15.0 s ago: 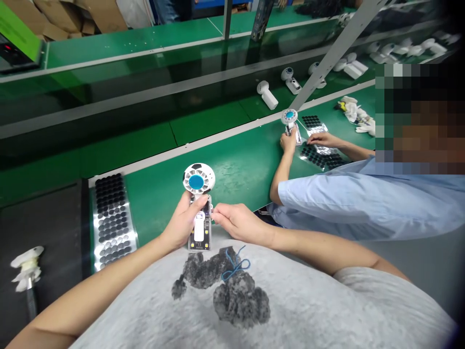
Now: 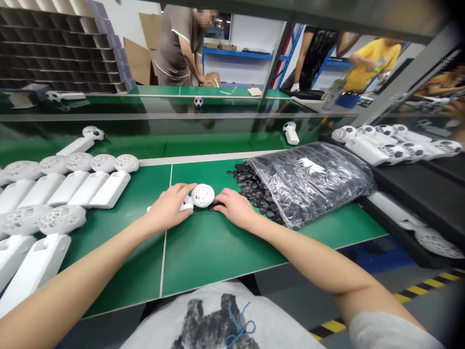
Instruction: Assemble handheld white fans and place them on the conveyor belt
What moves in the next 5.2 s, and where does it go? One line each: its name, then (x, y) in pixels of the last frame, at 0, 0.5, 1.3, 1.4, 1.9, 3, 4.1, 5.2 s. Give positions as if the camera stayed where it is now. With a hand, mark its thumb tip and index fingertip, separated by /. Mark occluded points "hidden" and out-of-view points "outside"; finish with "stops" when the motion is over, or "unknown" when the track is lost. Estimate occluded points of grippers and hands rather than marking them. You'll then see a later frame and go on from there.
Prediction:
white handheld fan: (186, 201) (185, 193) (188, 194) (189, 194) (192, 194) (189, 184) (193, 181) (199, 177)
small black pentagon piece: (212, 206) (212, 207) hidden hidden hidden (195, 194) (194, 195) hidden
left hand: (188, 210)/(195, 186) (190, 198)/(196, 177) (207, 202)/(205, 181) (207, 203)/(205, 181) (208, 201)/(206, 183) (191, 191)/(207, 178) (209, 202)/(206, 182) (207, 200)/(211, 185)
right hand: (214, 208)/(213, 205) (212, 209)/(212, 208) (205, 198)/(207, 199) (206, 198)/(207, 201) (207, 199)/(208, 187) (216, 197)/(207, 201) (228, 172)/(229, 171) (204, 195)/(202, 189)

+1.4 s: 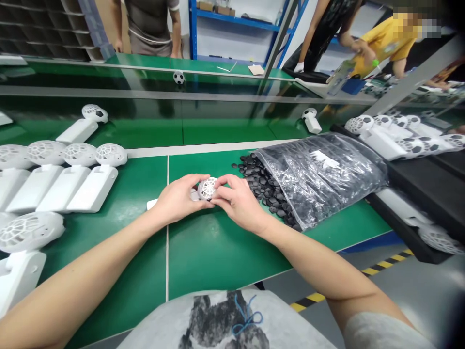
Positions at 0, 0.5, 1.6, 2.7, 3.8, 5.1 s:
white handheld fan: (193, 195) (196, 195) (192, 182) (197, 180) (205, 176) (210, 175)
left hand: (214, 204)/(210, 178) (215, 202)/(211, 180) (193, 189)/(212, 174) (217, 203)/(211, 179) (215, 202)/(217, 183) (199, 192)/(199, 173)
right hand: (213, 199)/(214, 202) (214, 200)/(215, 186) (225, 198)/(214, 202) (234, 165)/(234, 164) (211, 196)/(209, 190) (242, 171)/(241, 168)

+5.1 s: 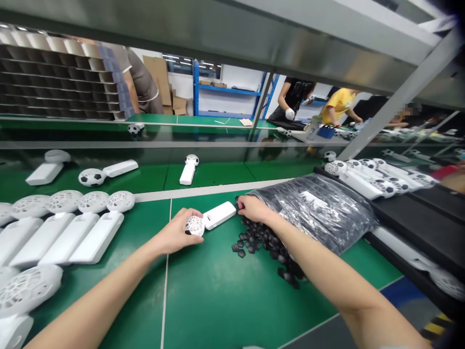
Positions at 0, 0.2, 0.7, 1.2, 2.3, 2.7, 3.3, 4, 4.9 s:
white handheld fan: (211, 219) (208, 223) (196, 228) (192, 224) (256, 173) stops
white handheld fan: (48, 169) (48, 169) (48, 169) (48, 169) (144, 192) (166, 198) (202, 231) (196, 237) (201, 233)
right hand: (240, 212)/(239, 210) (234, 210)/(229, 211) (200, 234)/(199, 235) (196, 231)/(199, 226) (240, 214)/(237, 210) (244, 220)/(244, 222) (236, 228)/(231, 230) (222, 236)/(216, 236) (222, 219)/(223, 214)

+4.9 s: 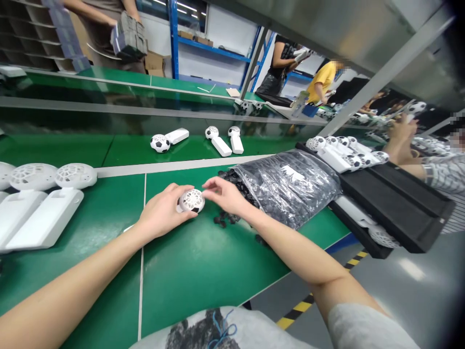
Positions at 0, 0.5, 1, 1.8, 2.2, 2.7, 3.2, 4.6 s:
white handheld fan: (177, 207) (173, 195) (172, 195) (173, 192) (178, 191) (180, 185) (180, 186) (183, 191)
small black pentagon piece: (195, 209) (182, 207) (181, 208) (180, 206) hidden hidden hidden hidden
small black pentagon piece: hidden (212, 177) (212, 177) (212, 177) (213, 175) (203, 190) hidden hidden
left hand: (195, 211)/(193, 188) (174, 201)/(196, 188) (199, 220)/(195, 187) (197, 213)/(196, 190) (198, 216)/(199, 192) (182, 209)/(190, 184) (191, 210)/(194, 188) (176, 212)/(185, 189)
right hand: (203, 194)/(204, 188) (216, 188)/(217, 187) (199, 209)/(196, 211) (197, 204)/(196, 191) (212, 177)/(214, 176) (206, 190)/(201, 191) (188, 206)/(187, 205) (223, 182)/(221, 183)

